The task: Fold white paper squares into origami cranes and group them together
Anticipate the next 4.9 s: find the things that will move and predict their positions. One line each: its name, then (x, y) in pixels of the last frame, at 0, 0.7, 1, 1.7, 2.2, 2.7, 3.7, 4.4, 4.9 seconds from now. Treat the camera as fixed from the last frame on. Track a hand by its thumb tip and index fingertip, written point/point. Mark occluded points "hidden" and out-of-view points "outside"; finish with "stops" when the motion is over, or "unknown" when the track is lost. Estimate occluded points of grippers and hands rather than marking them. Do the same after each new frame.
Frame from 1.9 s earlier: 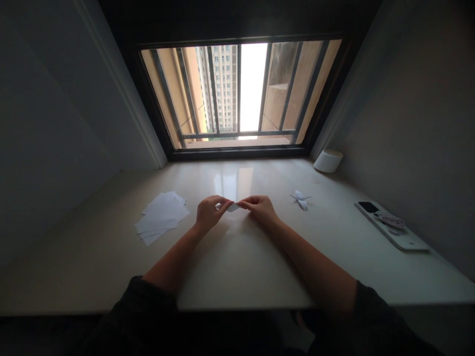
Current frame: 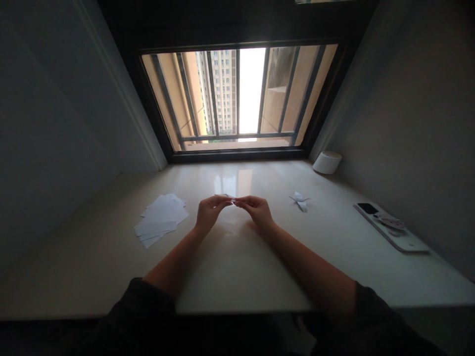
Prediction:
left hand: (232, 202)/(232, 199) (231, 201)/(229, 199) (231, 202)/(230, 201) (230, 200)/(229, 200) (230, 200)/(229, 200) (229, 199)/(228, 199) (231, 200)/(218, 197) (227, 198)/(214, 190) (228, 200)/(218, 188)
right hand: (237, 203)/(236, 200) (239, 202)/(239, 198) (239, 204)/(239, 199) (239, 204)/(238, 200) (239, 202)/(239, 199) (239, 201)/(239, 198) (236, 203)/(241, 191) (239, 203)/(235, 196) (237, 201)/(236, 204)

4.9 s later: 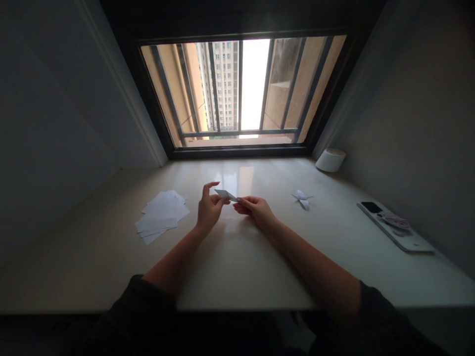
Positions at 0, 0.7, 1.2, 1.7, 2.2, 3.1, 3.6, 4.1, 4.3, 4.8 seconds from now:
left hand: (230, 198)/(219, 185) (230, 197)/(221, 185) (230, 195)/(224, 186) (229, 195)/(224, 186) (226, 193)/(220, 187) (232, 197)/(232, 197) (234, 199)/(234, 201) stops

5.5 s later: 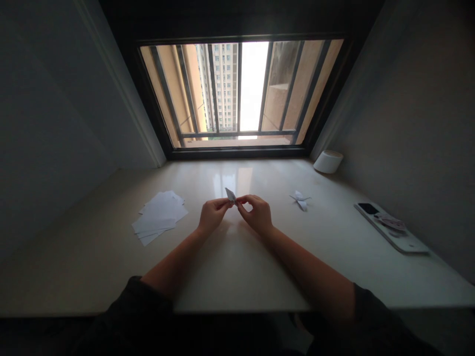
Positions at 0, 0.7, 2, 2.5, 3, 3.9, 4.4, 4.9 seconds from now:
left hand: (233, 203)/(236, 200) (234, 205)/(237, 200) (233, 202)/(236, 199) (234, 204)/(236, 202) (236, 205)/(237, 197) (234, 201)/(230, 189) (236, 204)/(237, 202) (234, 202)/(234, 203)

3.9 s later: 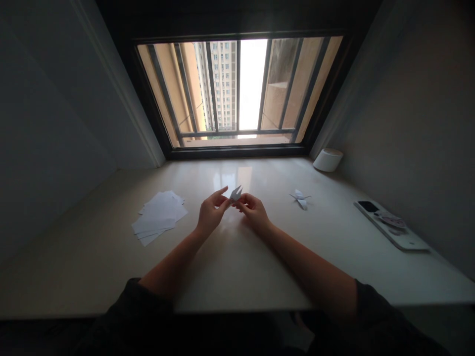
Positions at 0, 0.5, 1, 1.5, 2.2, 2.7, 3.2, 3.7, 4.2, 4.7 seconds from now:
partly folded white origami paper: (235, 197) (236, 201) (232, 204) (232, 205) (235, 210) (237, 212) (236, 211) (236, 213) (234, 208) (227, 200)
left hand: (234, 200)/(230, 188) (236, 203)/(237, 201) (234, 201)/(234, 202) (235, 202)/(235, 204) (238, 207)/(237, 211) (238, 209)/(238, 214) (238, 209)/(239, 212) (238, 210)/(239, 214) (235, 203)/(237, 208) (226, 194)/(228, 195)

